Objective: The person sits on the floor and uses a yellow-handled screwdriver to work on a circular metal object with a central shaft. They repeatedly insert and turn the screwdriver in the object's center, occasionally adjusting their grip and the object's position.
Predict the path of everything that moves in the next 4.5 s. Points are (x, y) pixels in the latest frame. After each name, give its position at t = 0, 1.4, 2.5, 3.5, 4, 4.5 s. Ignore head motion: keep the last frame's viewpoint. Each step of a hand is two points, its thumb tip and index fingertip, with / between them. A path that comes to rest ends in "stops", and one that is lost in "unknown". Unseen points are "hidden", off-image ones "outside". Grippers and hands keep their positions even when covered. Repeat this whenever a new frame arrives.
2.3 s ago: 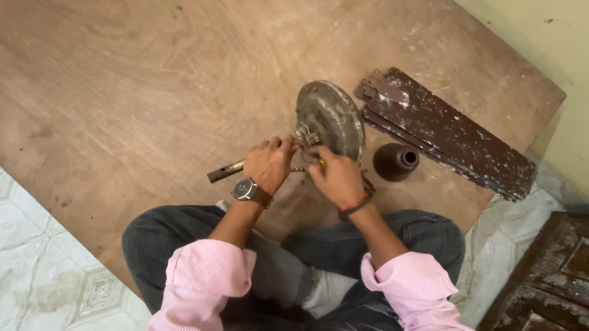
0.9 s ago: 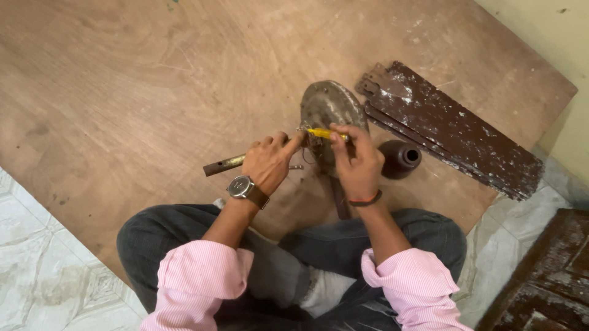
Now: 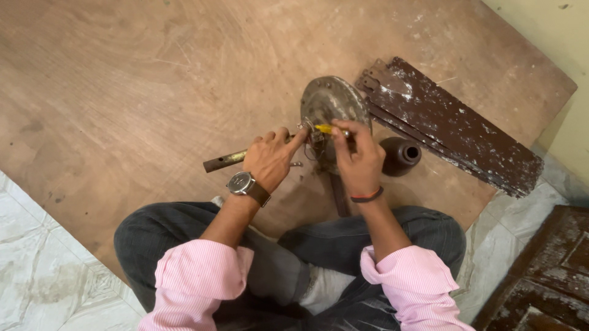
round metal ceiling fan motor with shaft: (331, 114) (321, 117) (318, 114) (308, 117) stops
yellow-handled screwdriver: (329, 130) (344, 142) (339, 135) (350, 138) stops
left hand: (286, 150)/(305, 126) (284, 159)/(299, 131) (296, 157)/(300, 126) (291, 137)/(293, 135) (288, 136)/(290, 138) (284, 139)/(284, 135)
right hand: (336, 132)/(340, 124) (365, 123)/(362, 119) (353, 127)/(356, 124) (329, 128)/(333, 111) (328, 127)/(336, 108) (331, 127)/(340, 109)

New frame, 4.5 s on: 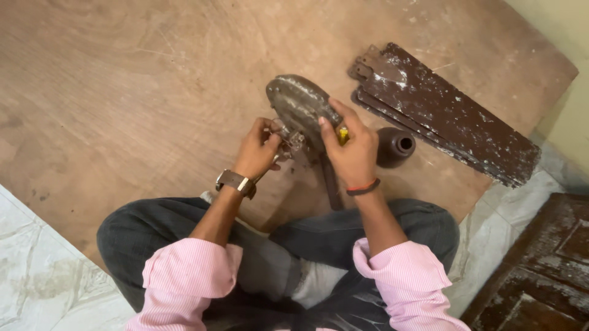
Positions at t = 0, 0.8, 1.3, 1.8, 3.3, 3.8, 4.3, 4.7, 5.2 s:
yellow-handled screwdriver: (343, 134) (348, 152) (338, 148) (344, 146) (317, 136) (321, 129) (325, 126) (318, 128) (319, 128)
left hand: (277, 133)/(277, 128) (282, 156)/(278, 142) (280, 153)/(282, 135) stops
right hand: (324, 121)/(333, 101) (350, 116)/(343, 105) (366, 116)/(347, 125) (381, 114)/(352, 126) (312, 138)/(315, 127) (320, 134)/(323, 106) (326, 127)/(335, 108) (318, 130)/(323, 117) (318, 130)/(323, 116)

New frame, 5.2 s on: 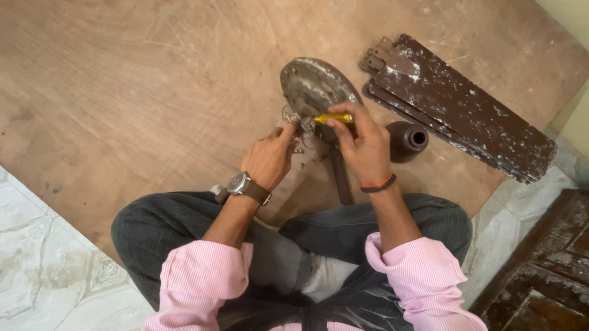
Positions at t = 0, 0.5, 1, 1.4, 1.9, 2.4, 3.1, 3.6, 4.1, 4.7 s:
yellow-handled screwdriver: (332, 119) (333, 118) (332, 119) (347, 138) hidden hidden hidden (382, 145) hidden hidden
small metal bolt: (297, 151) (297, 151) (297, 151) (297, 151) (297, 151) (295, 156) (307, 184) stops
left hand: (293, 144)/(294, 124) (293, 144)/(295, 123) (292, 144)/(295, 124) (292, 140)/(283, 114) (287, 140)/(284, 117) (285, 142)/(287, 119) (285, 144)/(286, 120) (285, 141)/(271, 107) (287, 138)/(275, 150) (283, 130)/(269, 135)
right hand: (332, 120)/(337, 106) (333, 120)/(340, 102) (332, 121)/(337, 95) (353, 118)/(353, 99) (364, 118)/(363, 120) (301, 163)/(303, 151) (322, 164)/(318, 157) (358, 154)/(368, 146) (330, 140)/(344, 109) (326, 134)/(340, 97)

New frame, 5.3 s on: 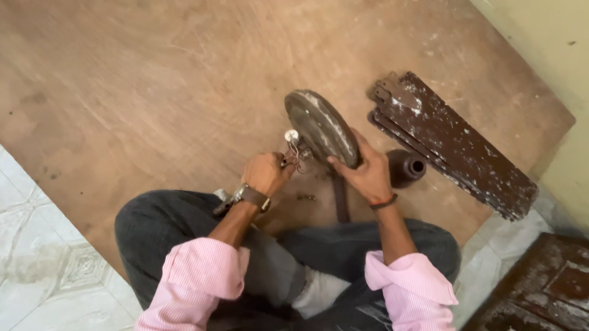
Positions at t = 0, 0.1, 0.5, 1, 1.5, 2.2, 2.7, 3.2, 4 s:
round metal ceiling fan motor with shaft: (319, 130) (317, 124) (314, 114) (325, 125) (317, 117) (321, 122) (321, 115) (321, 118) (308, 107)
left hand: (294, 164)/(281, 165) (289, 159)/(277, 161) (283, 144)/(272, 147) (294, 162)/(285, 161) (286, 151)/(275, 152) (290, 160)/(280, 157) (288, 150)/(280, 150) (290, 148)/(281, 147) (283, 141)/(275, 142)
right hand: (330, 158)/(349, 124) (329, 159)/(351, 123) (325, 155)/(346, 119) (332, 157)/(352, 124) (325, 154)/(345, 128) (330, 154)/(351, 122) (332, 150)/(354, 122) (328, 153)/(349, 125) (326, 137)/(343, 115)

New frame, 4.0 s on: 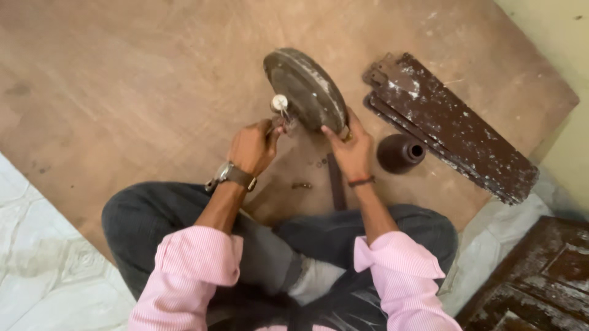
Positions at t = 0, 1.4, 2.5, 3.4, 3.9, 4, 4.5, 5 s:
yellow-handled screwdriver: hidden (318, 139) (320, 135) (321, 134) (299, 155) (298, 157) (326, 135) (323, 134)
left hand: (280, 129)/(272, 131) (279, 122)/(271, 129) (281, 123)/(271, 130) (282, 124)/(271, 130) (291, 135)/(269, 131) (284, 135)/(267, 132) (276, 134)/(268, 135) (277, 135)/(268, 136)
right hand: (324, 124)/(341, 102) (321, 142)/(319, 136) (323, 141)/(321, 132) (328, 136)/(327, 132) (303, 158)/(301, 153) (303, 159)/(301, 154) (329, 137)/(331, 130) (327, 138)/(329, 132)

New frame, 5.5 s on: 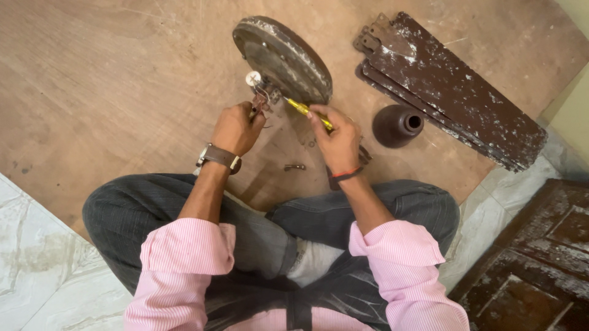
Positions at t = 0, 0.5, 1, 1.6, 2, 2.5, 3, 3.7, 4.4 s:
yellow-handled screwdriver: (307, 112) (307, 113) (302, 108) (306, 99) (296, 93) (288, 93) (279, 92) (322, 150) hidden
right hand: (312, 115)/(314, 108) (312, 116)/(313, 108) (306, 120)/(305, 108) (312, 106)/(317, 86) (306, 99)/(302, 71) (271, 86)/(268, 63) (287, 85)/(274, 62) (333, 128)/(325, 122) (277, 135)/(273, 127)

